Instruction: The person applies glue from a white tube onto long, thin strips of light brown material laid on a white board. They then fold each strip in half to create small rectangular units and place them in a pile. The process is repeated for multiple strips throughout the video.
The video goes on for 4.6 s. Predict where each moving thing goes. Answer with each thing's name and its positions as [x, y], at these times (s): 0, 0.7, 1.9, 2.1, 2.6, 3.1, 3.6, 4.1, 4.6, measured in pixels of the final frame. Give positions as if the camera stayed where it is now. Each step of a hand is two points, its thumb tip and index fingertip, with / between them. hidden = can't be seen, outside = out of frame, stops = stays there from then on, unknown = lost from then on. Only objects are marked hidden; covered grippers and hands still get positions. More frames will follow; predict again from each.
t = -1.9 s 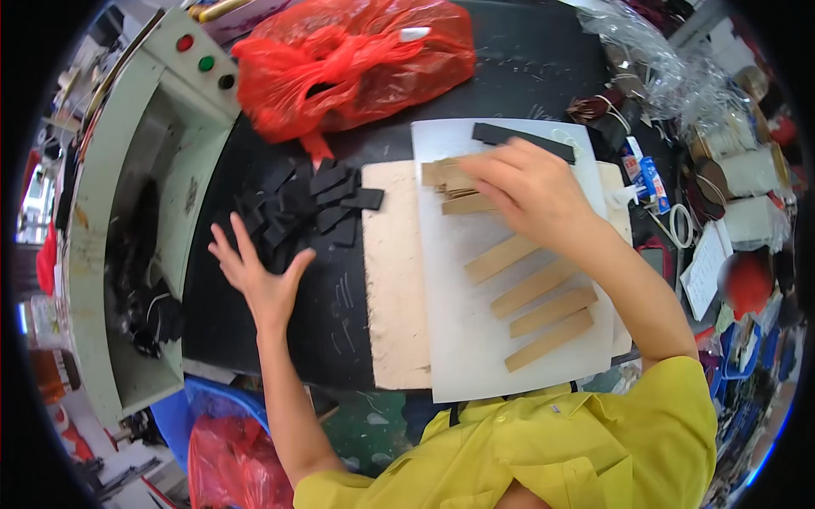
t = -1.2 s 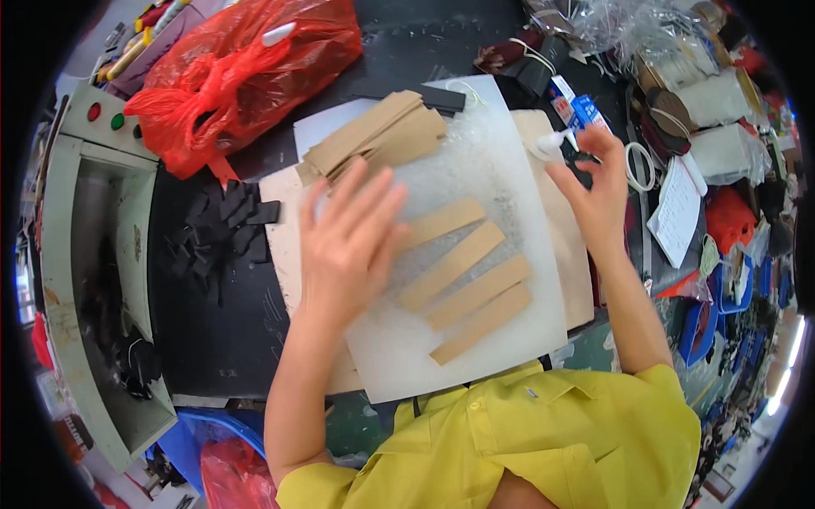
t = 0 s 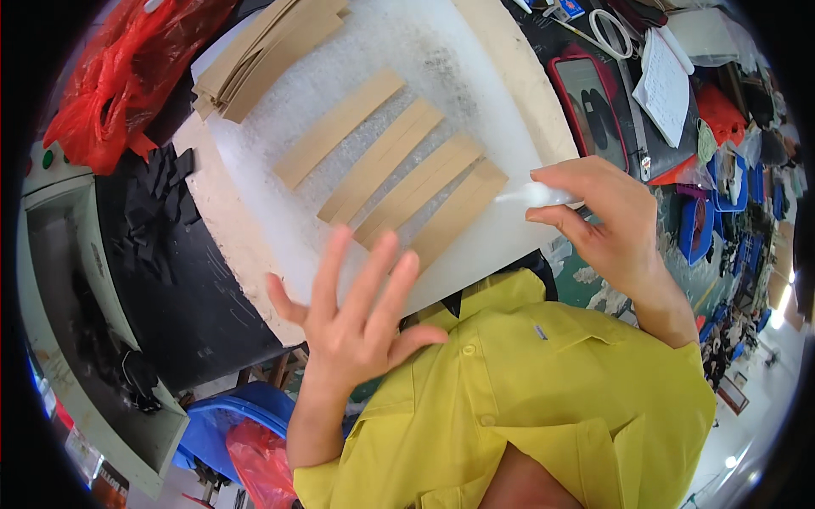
small white glue bottle: [545, 195] [475, 211] [418, 149] [390, 159] [357, 102] [333, 105] [510, 9] [492, 20] [492, 20]
light brown strip: [456, 216] [445, 224] [447, 231] [447, 231] [447, 231] [447, 231] [447, 231] [449, 219] [444, 242]
left hand: [449, 321]/[397, 253] [461, 306]/[431, 278] [446, 312]/[378, 256] [423, 275]/[357, 224] [398, 270]/[336, 207] [374, 228]/[316, 182] [348, 274]/[342, 267] [409, 278]/[400, 270] [435, 278]/[431, 255]
right hand: [541, 211]/[541, 177] [518, 233]/[503, 208] [493, 183]/[449, 135] [466, 195]/[422, 152] [447, 134]/[401, 87] [410, 134]/[366, 105] [500, 20]/[501, 5] [496, 193]/[499, 176] [495, 250]/[462, 229]

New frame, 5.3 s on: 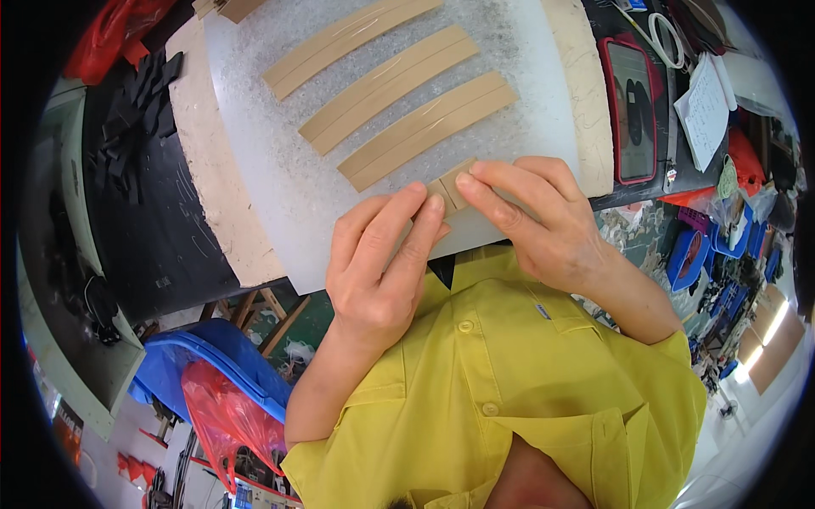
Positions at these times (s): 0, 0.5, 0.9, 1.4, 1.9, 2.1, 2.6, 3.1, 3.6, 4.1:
light brown strip: [427, 127] [427, 127] [427, 127] [425, 145] [435, 143] [431, 144] [432, 145] [426, 148] stops
light brown strip: [386, 87] [386, 87] [386, 87] [386, 87] [386, 87] [386, 87] [386, 87] [386, 87] [394, 88] [402, 93]
left hand: [429, 225]/[436, 196] [453, 243]/[429, 204] [408, 212]/[380, 174] [371, 185]/[364, 175] [388, 197]/[414, 145] [386, 201]/[414, 147] [387, 199]/[412, 146] [391, 194]/[401, 157] [333, 142]/[326, 128] [377, 147]/[377, 97]
right hand: [504, 220]/[466, 179] [489, 225]/[468, 183] [507, 151]/[477, 119] [504, 126]/[490, 110] [494, 172]/[451, 125] [492, 178]/[442, 129] [486, 186]/[445, 132] [481, 177]/[447, 136] [477, 84]/[455, 53] [471, 123]/[420, 72]

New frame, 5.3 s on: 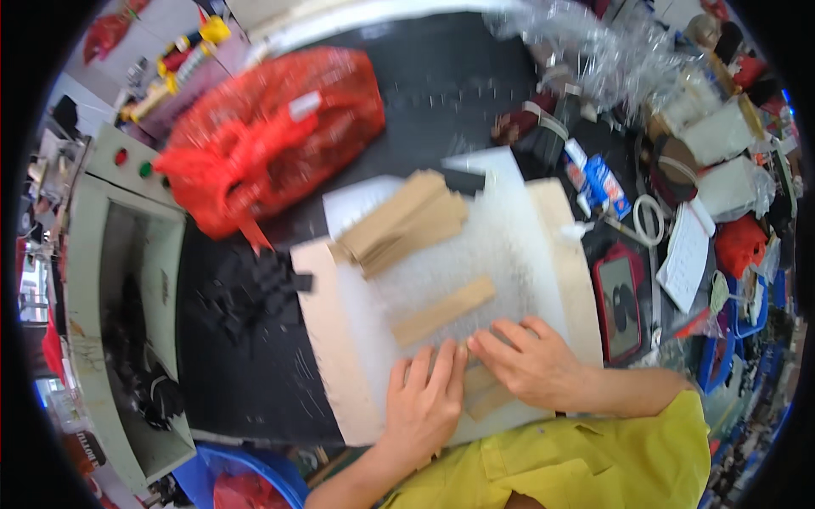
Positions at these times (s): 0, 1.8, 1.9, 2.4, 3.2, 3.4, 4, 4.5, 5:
light brown strip: [489, 401] [489, 401] [489, 401] [489, 401] [489, 401] [489, 401] [451, 361] [447, 364] [245, 371]
light brown strip: [479, 379] [479, 379] [479, 379] [479, 379] [478, 370] [478, 381] [451, 359] [446, 365] [244, 368]
light brown strip: [466, 354] [470, 346] [470, 346] [470, 346] [470, 346] [470, 346] [446, 357] [447, 358] [245, 370]
light brown strip: [443, 310] [454, 312] [454, 312] [454, 309] [460, 309] [469, 317] [444, 354] [449, 349] [245, 370]
light brown strip: hidden hidden hidden hidden hidden hidden hidden [406, 291] [429, 372]
light brown strip: hidden hidden hidden hidden hidden hidden hidden [406, 269] [445, 337]
light brown strip: hidden hidden hidden hidden hidden hidden hidden [402, 272] [443, 336]
left hand: [441, 381]/[460, 352] [435, 339]/[447, 313] [435, 339]/[447, 313] [430, 347]/[442, 317] [437, 323]/[445, 300] [451, 341]/[450, 311] [442, 363]/[440, 339] [440, 373]/[460, 358] [258, 340]/[238, 328]
right hand: [498, 365]/[477, 340] [495, 332]/[468, 302] [495, 332]/[469, 302] [487, 333]/[470, 304] [508, 359]/[507, 348] [501, 386]/[504, 372] [459, 363]/[448, 355] [437, 245]/[432, 238] [489, 338]/[478, 337]

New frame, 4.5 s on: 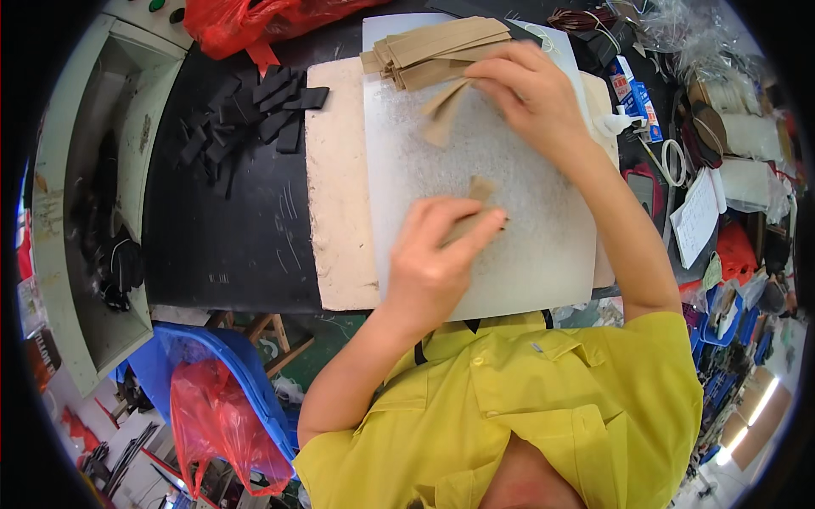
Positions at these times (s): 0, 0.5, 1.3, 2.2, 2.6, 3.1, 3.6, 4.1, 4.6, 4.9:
small white glue bottle: [613, 123] [613, 123] [613, 123] [613, 123] [613, 123] [614, 123] [620, 222] [575, 266] [538, 266] [542, 273]
light brown strip: [471, 216] [218, 205] hidden hidden hidden hidden hidden hidden hidden hidden
light brown strip: [471, 216] [216, 206] hidden hidden hidden hidden hidden hidden hidden hidden
light brown strip: [475, 207] [217, 206] hidden hidden hidden hidden hidden hidden hidden hidden
light brown strip: [479, 197] [217, 205] hidden hidden hidden hidden hidden hidden hidden hidden
light brown strip: [444, 117] [456, 214] [509, 256] [522, 269] [548, 253] [548, 253] [548, 253] [548, 253] [522, 263] [525, 260]
light brown strip: [443, 102] [475, 184] [512, 220] [512, 220] [512, 220] [516, 209] [515, 224] stops
light brown strip: [443, 98] [477, 178] [511, 143] [501, 184] stops
light brown strip: hidden hidden [466, 83] [447, 110] [483, 147] stops
left hand: [457, 230]/[490, 210] [241, 169]/[221, 151] [455, 174]/[458, 150] [523, 340]/[529, 287] [532, 319]/[520, 231] [513, 335]/[509, 227] [529, 350]/[525, 255] [498, 354]/[488, 313] [508, 334]/[494, 290] [509, 333]/[496, 289]
right hand: [484, 85]/[481, 75] [522, 199]/[514, 192] [551, 193]/[550, 169] [481, 109]/[473, 98] [542, 163]/[533, 139] [599, 131]/[615, 109] [602, 230]/[607, 201] [588, 279]/[591, 254] [565, 298]/[557, 263] [571, 304]/[566, 266]

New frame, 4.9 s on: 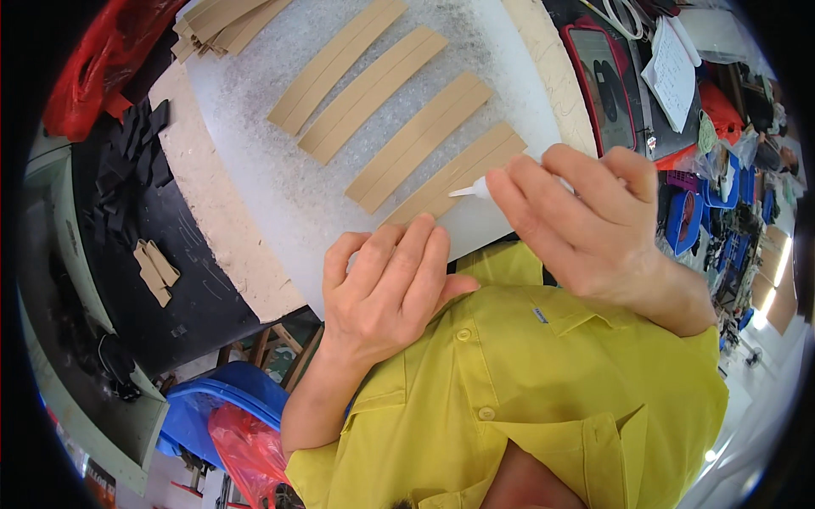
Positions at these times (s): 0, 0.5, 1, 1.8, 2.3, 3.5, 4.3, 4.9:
small white glue bottle: [485, 187] [454, 134] [446, 78] [373, 39] [380, 25] hidden hidden hidden
light brown strip: [452, 179] [453, 178] [453, 178] [453, 178] [453, 178] [453, 198] [455, 199] [447, 199]
left hand: [475, 279]/[434, 231] [459, 259]/[400, 198] [452, 261]/[386, 187] [403, 191]/[325, 127] [392, 179]/[321, 125] [408, 235]/[402, 220] [424, 234]/[435, 203] [465, 253]/[425, 218]
right hand: [543, 216]/[512, 167] [518, 168]/[481, 116] [510, 117]/[468, 62] [450, 67]/[395, 23] [448, 35]/[398, 7] [506, 188]/[491, 168] [499, 216]/[460, 186] [488, 222]/[459, 188]

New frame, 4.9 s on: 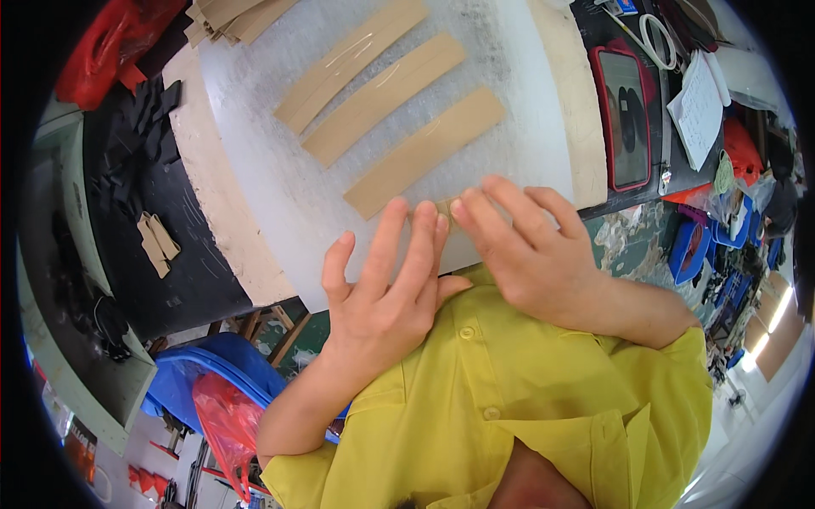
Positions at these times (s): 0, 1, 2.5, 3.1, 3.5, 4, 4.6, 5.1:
light brown strip: [382, 98] [382, 98] [382, 98] [371, 93] [382, 98] [394, 119] [405, 120] [400, 128]
left hand: [458, 266]/[423, 226] [409, 195]/[409, 174] [395, 223]/[404, 180] [328, 159]/[312, 128] [332, 159]/[325, 137] [380, 160]/[372, 129] [379, 163]/[389, 126] [376, 190]/[383, 149]
right hand: [486, 238]/[461, 201] [471, 176]/[462, 136] [477, 203]/[451, 153] [446, 84]/[426, 50] [451, 78]/[435, 57] [461, 133]/[425, 94] [470, 152]/[423, 106] [454, 162]/[428, 121]

